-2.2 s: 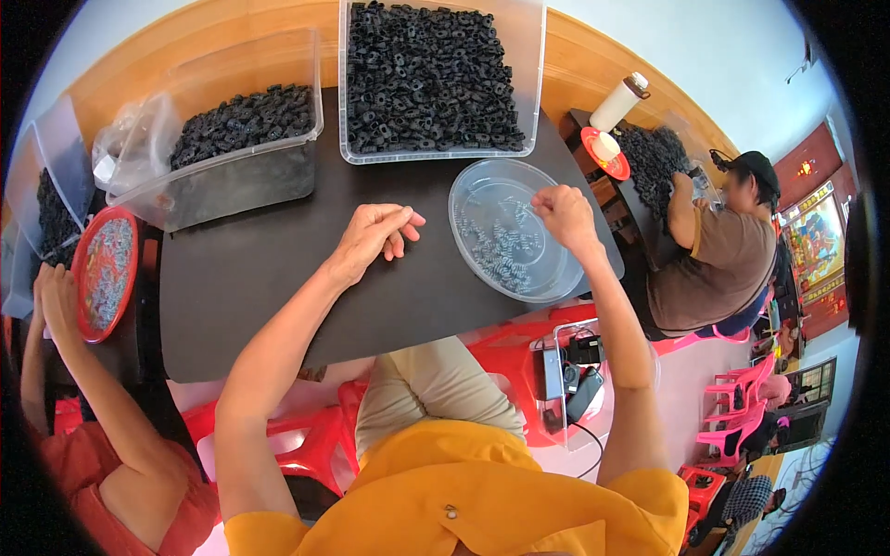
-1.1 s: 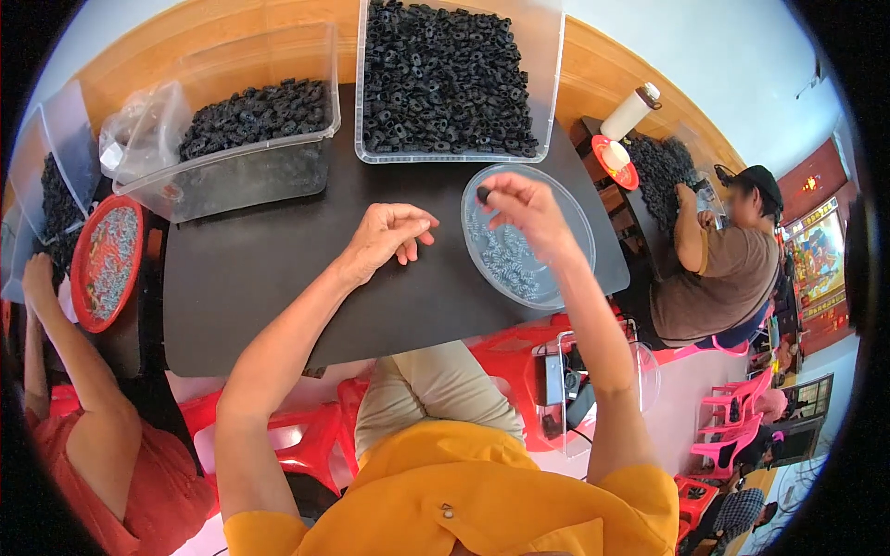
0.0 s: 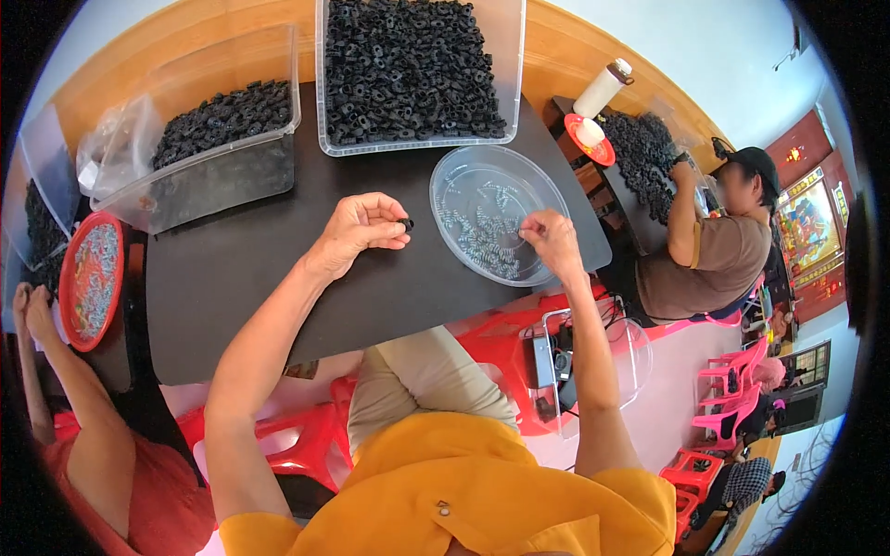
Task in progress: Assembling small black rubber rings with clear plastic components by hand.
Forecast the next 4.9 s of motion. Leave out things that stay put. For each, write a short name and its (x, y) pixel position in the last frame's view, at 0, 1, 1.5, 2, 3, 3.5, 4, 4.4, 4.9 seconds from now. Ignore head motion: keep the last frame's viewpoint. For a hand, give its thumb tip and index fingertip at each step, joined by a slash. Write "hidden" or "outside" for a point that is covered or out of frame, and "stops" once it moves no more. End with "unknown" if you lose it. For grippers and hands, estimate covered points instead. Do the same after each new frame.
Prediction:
tiny silvery spring: hidden hidden (521, 223) (423, 223) hidden hidden hidden hidden hidden
left hand: (402, 227)/(401, 219) (405, 227)/(405, 221) (407, 228)/(408, 222) (408, 228)/(410, 219) (412, 233)/(417, 225) stops
right hand: (527, 233)/(531, 226) (532, 241)/(537, 235) (522, 227)/(519, 222) (432, 218)/(428, 209) (445, 181)/(445, 178) (446, 71)/(442, 69) (447, 58)/(438, 58) (422, 62)/(416, 55) (418, 59)/(411, 54)

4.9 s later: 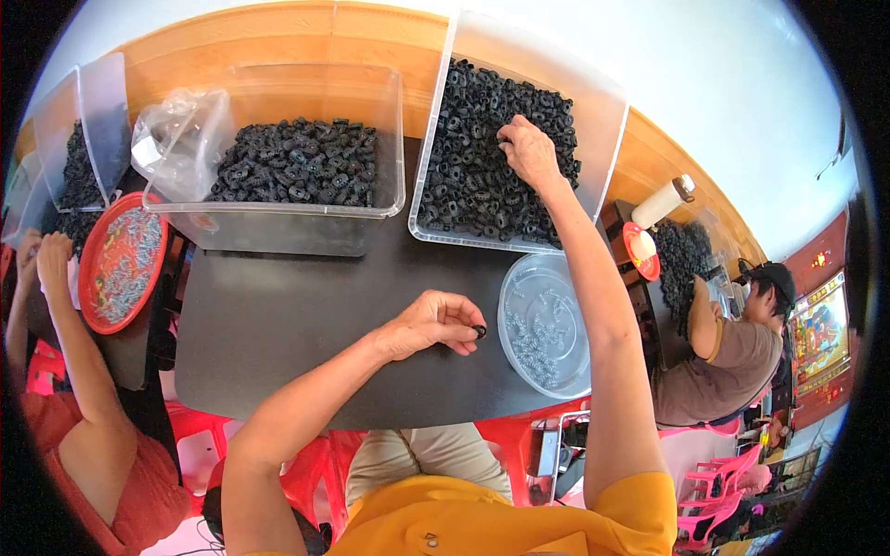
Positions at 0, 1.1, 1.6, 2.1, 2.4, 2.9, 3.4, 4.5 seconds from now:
small black ring piece: (480, 332) (485, 332) (486, 334) (483, 338) (482, 336) (471, 313) hidden hidden
small black ring piece: hidden (503, 336) (495, 331) (491, 338) (488, 336) (475, 312) hidden hidden
left hand: (478, 334)/(482, 327) (482, 333)/(488, 324) (481, 336)/(487, 327) (481, 341)/(484, 334) (479, 338)/(481, 331) (468, 312)/(465, 310) (459, 303)/(456, 301) (460, 301)/(456, 305)
right hand: (510, 143)/(504, 136) (510, 337)/(506, 325) (503, 334)/(500, 326) (498, 338)/(498, 336) (495, 339)/(496, 336) (483, 318)/(484, 310) (459, 314)/(464, 297) (456, 315)/(461, 295)

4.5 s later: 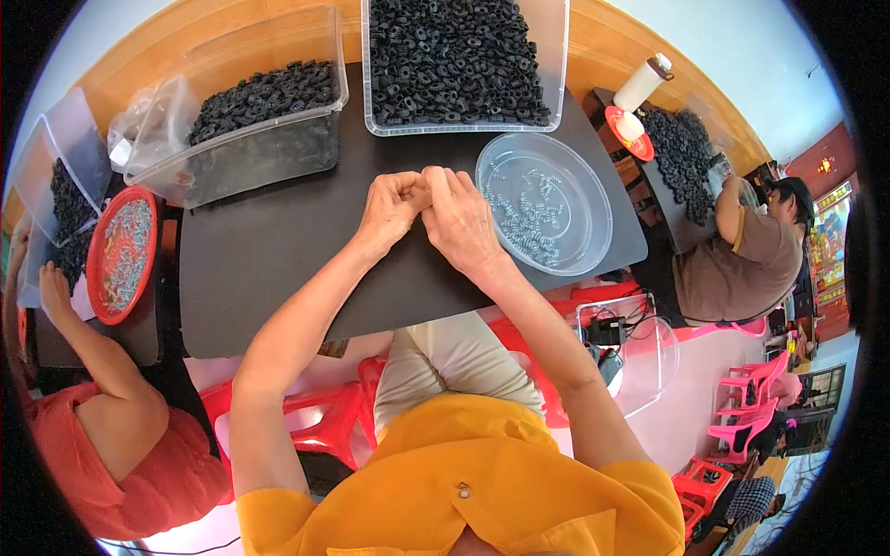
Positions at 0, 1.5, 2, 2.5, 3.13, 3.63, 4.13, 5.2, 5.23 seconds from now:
left hand: (436, 193)/(433, 198) (449, 207)/(452, 197) (450, 207)/(449, 202) (439, 205)/(436, 202) (427, 196)/(427, 193) (419, 169)/(430, 178) (423, 179)/(432, 184) (422, 332)/(419, 324) (413, 315)/(410, 304)
right hand: (435, 207)/(431, 183) (465, 202)/(462, 196) (465, 201)/(462, 198) (447, 214)/(442, 189) (432, 208)/(425, 186) (415, 143)/(409, 119) (471, 227)/(461, 216) (449, 269)/(456, 272) (443, 271)/(449, 273)

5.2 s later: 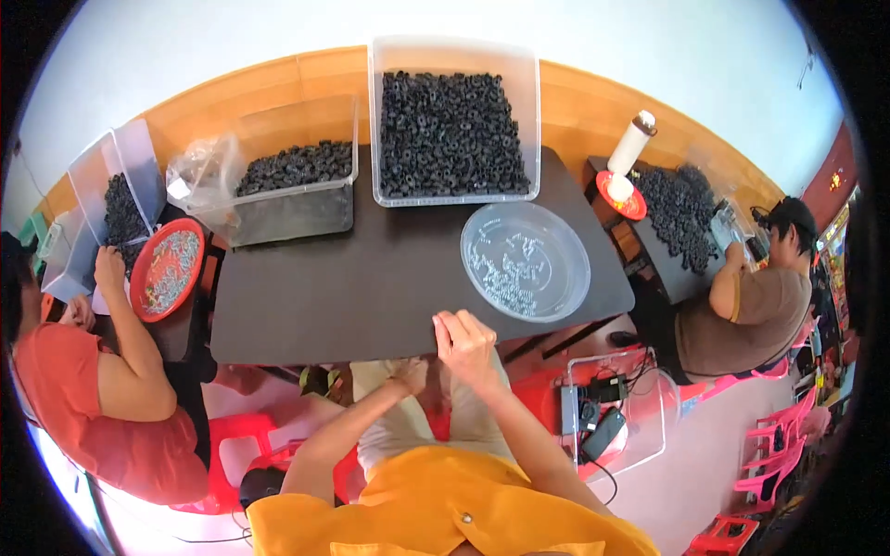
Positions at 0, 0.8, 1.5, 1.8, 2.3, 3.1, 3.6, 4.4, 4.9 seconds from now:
small black ring piece: hidden hidden hidden hidden hidden hidden hidden (487, 186) (465, 266)
left hand: (424, 371)/(423, 362) (368, 373)/(355, 364) (378, 363)/(366, 346) (384, 373)/(380, 360) (437, 426)/(436, 420) (419, 292)/(427, 296) (455, 243)/(453, 259) (452, 242)/(455, 257) (461, 266)/(465, 263)
right hand: (440, 318)/(445, 320) (448, 328)/(451, 325) (442, 329)/(449, 326) (439, 333)/(444, 330) (442, 323)/(448, 323) (443, 324)/(449, 327) (500, 239)/(500, 234) (495, 196)/(492, 186) (496, 261)/(493, 248)

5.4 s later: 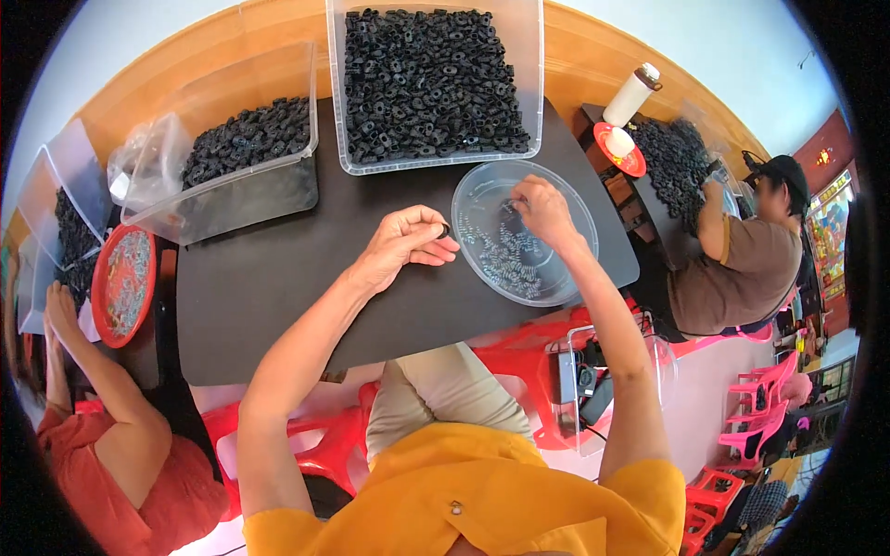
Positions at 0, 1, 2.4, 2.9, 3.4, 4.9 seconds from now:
small black ring piece: hidden hidden hidden (475, 77) (486, 171) (453, 226)
right hand: (520, 204)/(516, 196) (467, 229)/(466, 222) (440, 89)/(441, 86) (482, 70)/(476, 70) (493, 176)/(487, 166) (461, 229)/(462, 227)

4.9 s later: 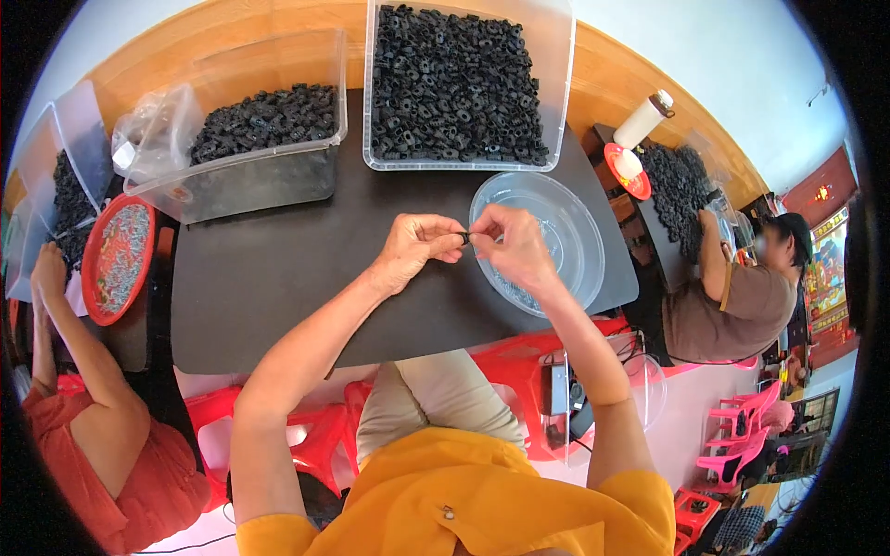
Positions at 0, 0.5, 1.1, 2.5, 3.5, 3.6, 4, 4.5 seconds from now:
small black ring piece: (463, 238) (457, 225) (457, 225) hidden (361, 88) hidden hidden hidden
left hand: (458, 237)/(463, 233) (457, 227)/(459, 222) (457, 229)/(462, 221) (453, 226)/(457, 227) (355, 100)/(353, 93) (284, 103)/(272, 76) (409, 279)/(405, 243) (341, 277)/(344, 253)
right hand: (476, 238)/(476, 236) (471, 223)/(471, 217) (470, 226)/(463, 214) (455, 236)/(471, 231) (515, 258)/(501, 198) (497, 266)/(483, 197) (454, 296)/(440, 223) (378, 319)/(386, 238)

